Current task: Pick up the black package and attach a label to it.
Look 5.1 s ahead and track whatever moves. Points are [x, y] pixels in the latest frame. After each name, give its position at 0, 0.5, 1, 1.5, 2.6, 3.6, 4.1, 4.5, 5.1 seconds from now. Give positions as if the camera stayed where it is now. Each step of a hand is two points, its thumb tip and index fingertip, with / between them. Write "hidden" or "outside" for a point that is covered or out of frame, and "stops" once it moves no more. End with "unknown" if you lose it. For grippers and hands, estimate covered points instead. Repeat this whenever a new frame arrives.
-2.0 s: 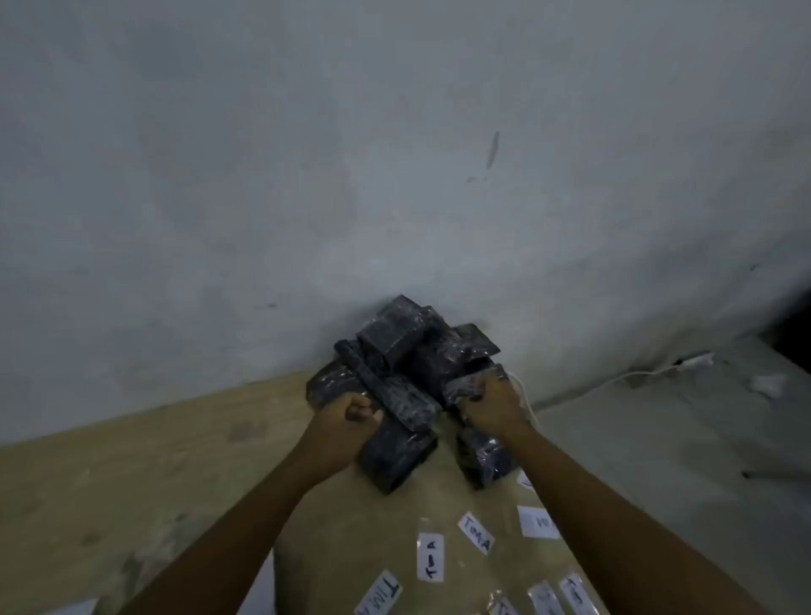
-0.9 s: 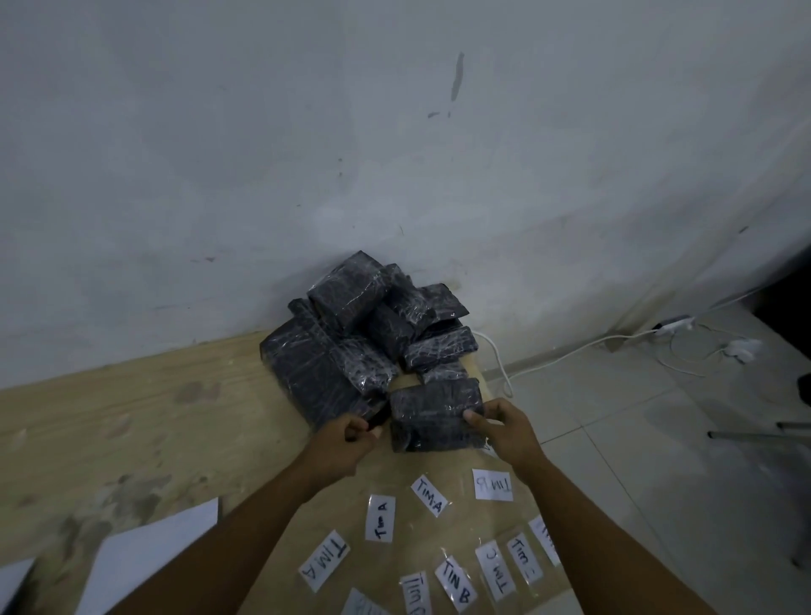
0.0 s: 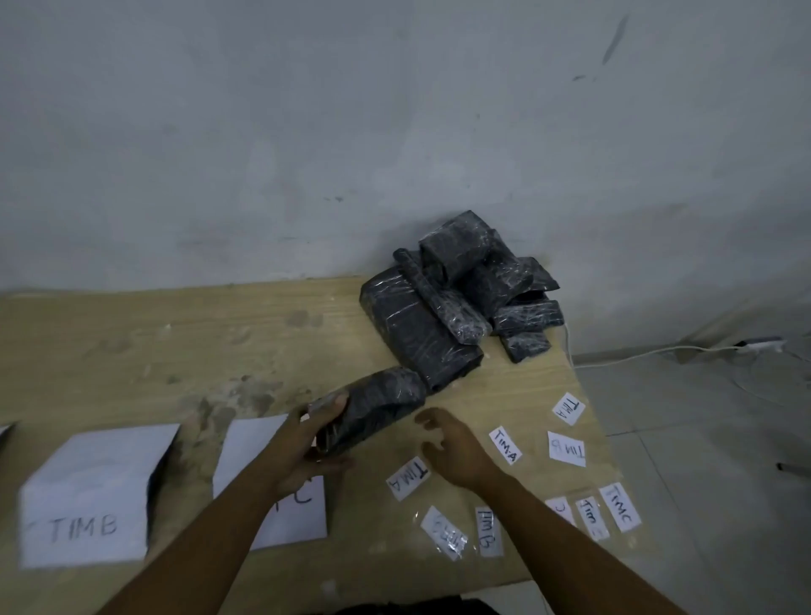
small black wrapped package: [367, 408] [333, 435] [321, 434] [358, 432] [357, 435] [359, 435] [365, 434] [365, 432] [373, 443]
white "TIM A" label: [408, 477] [400, 486] [413, 437] [403, 419] [387, 410] [408, 396] [390, 411] [380, 418] [381, 431]
left hand: [346, 403]/[339, 403] [318, 443]/[289, 416] [310, 442]/[282, 415] [339, 416]/[332, 403] [344, 432]/[336, 411] [359, 432]/[349, 414] [373, 465]/[356, 416] [360, 434]/[353, 417] [364, 437]/[361, 422]
right hand: [427, 441]/[420, 417] [413, 477]/[395, 456] [413, 441]/[418, 439] [405, 423]/[404, 416] [385, 414]/[387, 408] [407, 403]/[408, 393] [389, 419]/[392, 406] [382, 424]/[394, 419] [386, 408]/[410, 395]

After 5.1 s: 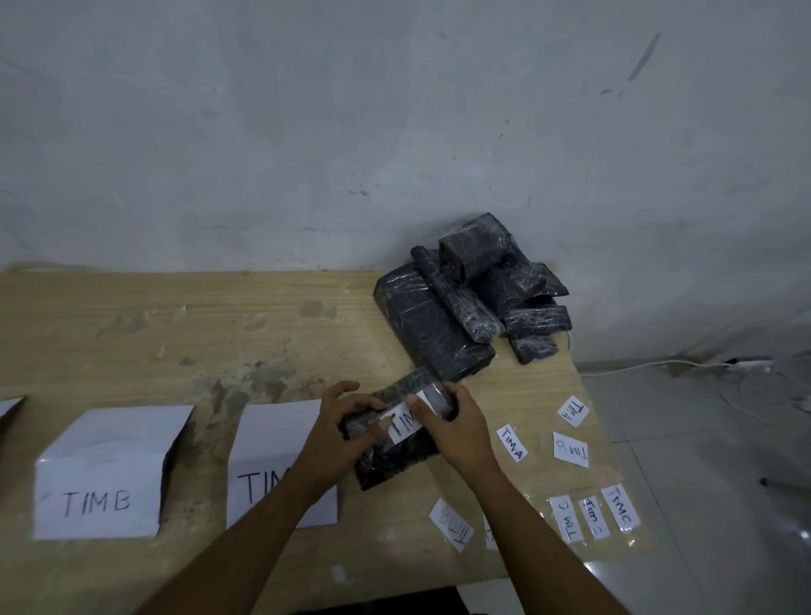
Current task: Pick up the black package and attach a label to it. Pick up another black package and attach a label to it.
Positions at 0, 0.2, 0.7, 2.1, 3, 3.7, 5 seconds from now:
small black wrapped package: [398, 429] [397, 431] [400, 439] [392, 450] [400, 459] [400, 459] hidden
long flat black wrapped package: [457, 295] [457, 295] [457, 295] [457, 295] [462, 292] [442, 299] [405, 425]
white "TIM A" label: [405, 418] [402, 423] [407, 429] [403, 445] [408, 449] [408, 449] hidden
left hand: [386, 424]/[384, 409] [392, 423]/[379, 406] [372, 409]/[373, 402] [364, 434]/[354, 438] [413, 357]/[408, 358] [412, 347]/[404, 349] [402, 415]/[390, 389]
right hand: [410, 397]/[429, 386] [412, 397]/[423, 403] [430, 396]/[431, 418] [417, 419]/[418, 408] [463, 329]/[498, 309] [462, 340]/[481, 318] [443, 538]/[452, 507]

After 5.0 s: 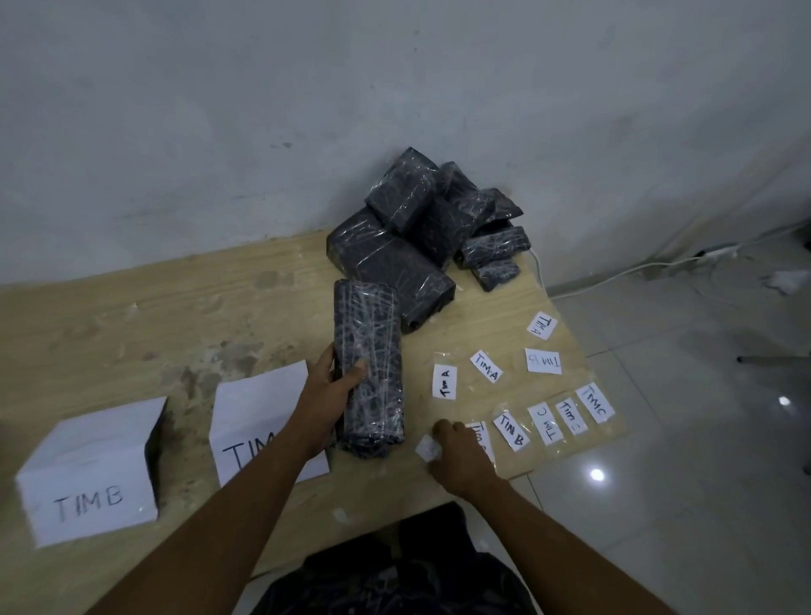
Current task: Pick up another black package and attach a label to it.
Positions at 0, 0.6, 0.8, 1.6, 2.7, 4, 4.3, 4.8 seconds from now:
long flat black wrapped package: [369, 368] [356, 394] [357, 394] [350, 397] [373, 383] [418, 416] [415, 410] [419, 395]
white "Tim B" label: [428, 448] [426, 453] [425, 412] [349, 373] [368, 359] [412, 400] [410, 391] [410, 376]
left hand: [364, 358]/[351, 338] [352, 383]/[346, 360] [355, 384]/[349, 361] [366, 391]/[356, 357] [385, 378]/[366, 338] [355, 411]/[330, 388] [350, 412]/[327, 400] [348, 396]/[329, 393]
right hand: [431, 464]/[437, 436] [423, 448]/[437, 441] [428, 407]/[448, 412] [359, 366]/[385, 368] [359, 345]/[402, 307] [427, 388]/[436, 381] [427, 388]/[431, 385] [426, 376]/[432, 358]

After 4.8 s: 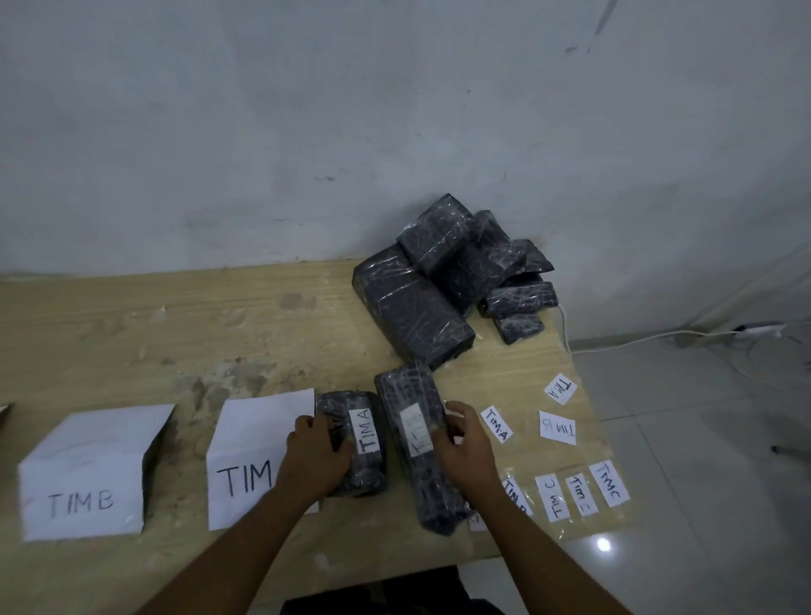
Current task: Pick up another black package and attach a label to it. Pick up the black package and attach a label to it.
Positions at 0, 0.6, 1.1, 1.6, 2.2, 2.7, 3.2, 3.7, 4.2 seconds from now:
long flat black wrapped package: [422, 448] [379, 351] [386, 348] [379, 346] stops
boxy black wrapped package: [437, 232] [437, 232] [437, 232] [433, 230] [430, 237] [409, 333] [392, 381] [387, 391] [386, 392]
white "TIM A" label: [364, 431] [371, 444] stops
white "Tim B" label: [416, 430] [371, 351] [377, 352] stops
white "Tim A" label: [451, 428] [451, 428] [451, 428] [451, 428] [451, 428] [451, 428] [451, 428] [452, 438] [470, 428]
left hand: [350, 436]/[332, 428] [365, 452]/[344, 427] [362, 384]/[354, 379] [383, 330]/[377, 327] [397, 319]/[391, 321] [391, 324]/[367, 313] [380, 370]/[368, 366] [372, 379]/[367, 373] [373, 380]/[360, 376]
right hand: [432, 428]/[441, 409] [375, 343]/[379, 333] [388, 334]/[397, 337] [434, 237]/[471, 212] [462, 247]/[468, 241] [456, 337]/[456, 326] [452, 440]/[453, 400] [458, 423]/[446, 409] [478, 409]/[471, 409]

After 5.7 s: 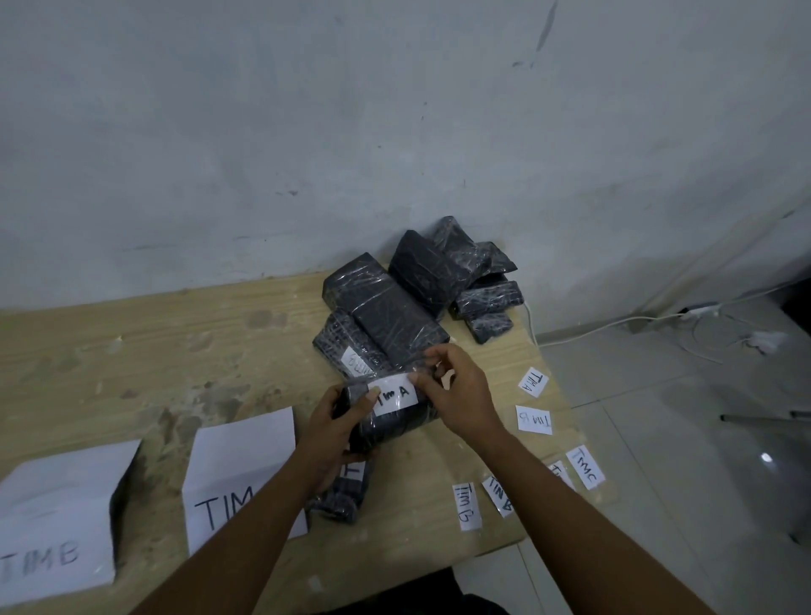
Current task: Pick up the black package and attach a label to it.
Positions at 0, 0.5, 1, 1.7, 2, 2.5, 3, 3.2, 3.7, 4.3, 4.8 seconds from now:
boxy black wrapped package: [390, 406] [389, 407] [407, 432] [399, 487] [393, 505] stops
large black wrapped package: [384, 311] [384, 311] [384, 311] [384, 311] [384, 311] [384, 311] [396, 309] [392, 310] [387, 308] [375, 301] [386, 357]
white "Tim A" label: [393, 393] [384, 400] [411, 425] [396, 484] stops
left hand: [376, 393]/[368, 386] [362, 379]/[362, 386] [354, 402]/[372, 417] [336, 437]/[345, 437] [337, 432]/[342, 430] [375, 384]/[381, 382] [387, 371]/[393, 372] [369, 383]/[373, 382] [371, 380]/[374, 381] [394, 329]/[355, 337] [404, 382]/[354, 369]
right hand: [414, 374]/[425, 359] [401, 384]/[415, 377] [455, 404]/[440, 407] [418, 432]/[417, 428] [443, 436]/[439, 433] [465, 371]/[465, 373] [423, 327]/[456, 320] [418, 333]/[437, 327] [431, 308]/[435, 302] [448, 333]/[445, 327] [480, 404]/[471, 411]

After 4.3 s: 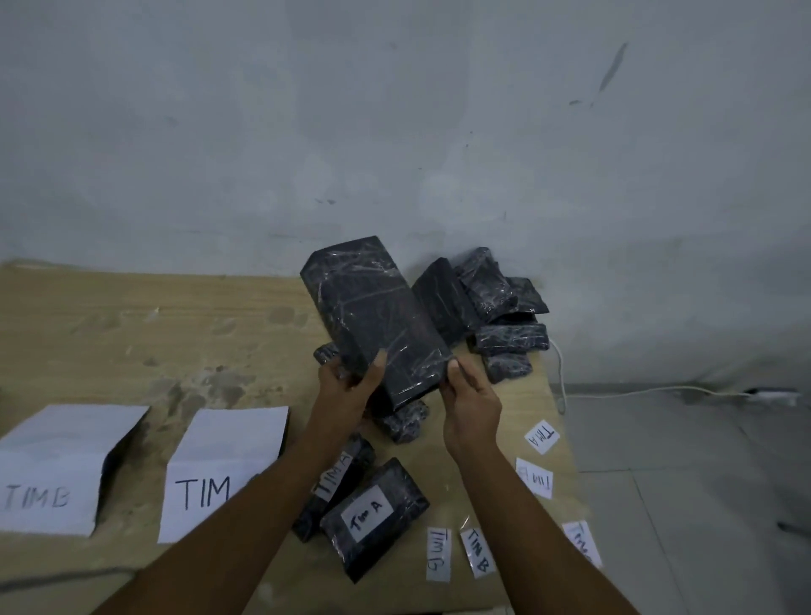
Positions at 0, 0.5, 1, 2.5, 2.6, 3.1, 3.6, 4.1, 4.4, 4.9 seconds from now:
large black wrapped package: [375, 322] [377, 380] [395, 423] [388, 461] [387, 464] [398, 458] [397, 453] [387, 439] [384, 440] [374, 421]
white "Tim B" label: [438, 554] [438, 554] [438, 543] [425, 447] [420, 436] [410, 431] [409, 428] [401, 414] [403, 416] [390, 399]
left hand: [386, 355]/[352, 354] [388, 411]/[348, 385] [388, 447]/[373, 410] [372, 436]/[363, 421] [372, 445]/[365, 424] [389, 468]/[369, 426] [385, 467]/[368, 415] [375, 448]/[363, 402] [375, 422]/[366, 400] [362, 407]/[353, 389]
right hand: [450, 368]/[449, 361] [469, 451]/[458, 457] [427, 558]/[441, 556] [420, 438]/[450, 398] [411, 427]/[440, 378] [396, 429]/[417, 360] [419, 383]/[464, 350] [420, 374]/[457, 338] [401, 412]/[465, 350] [391, 420]/[454, 352]

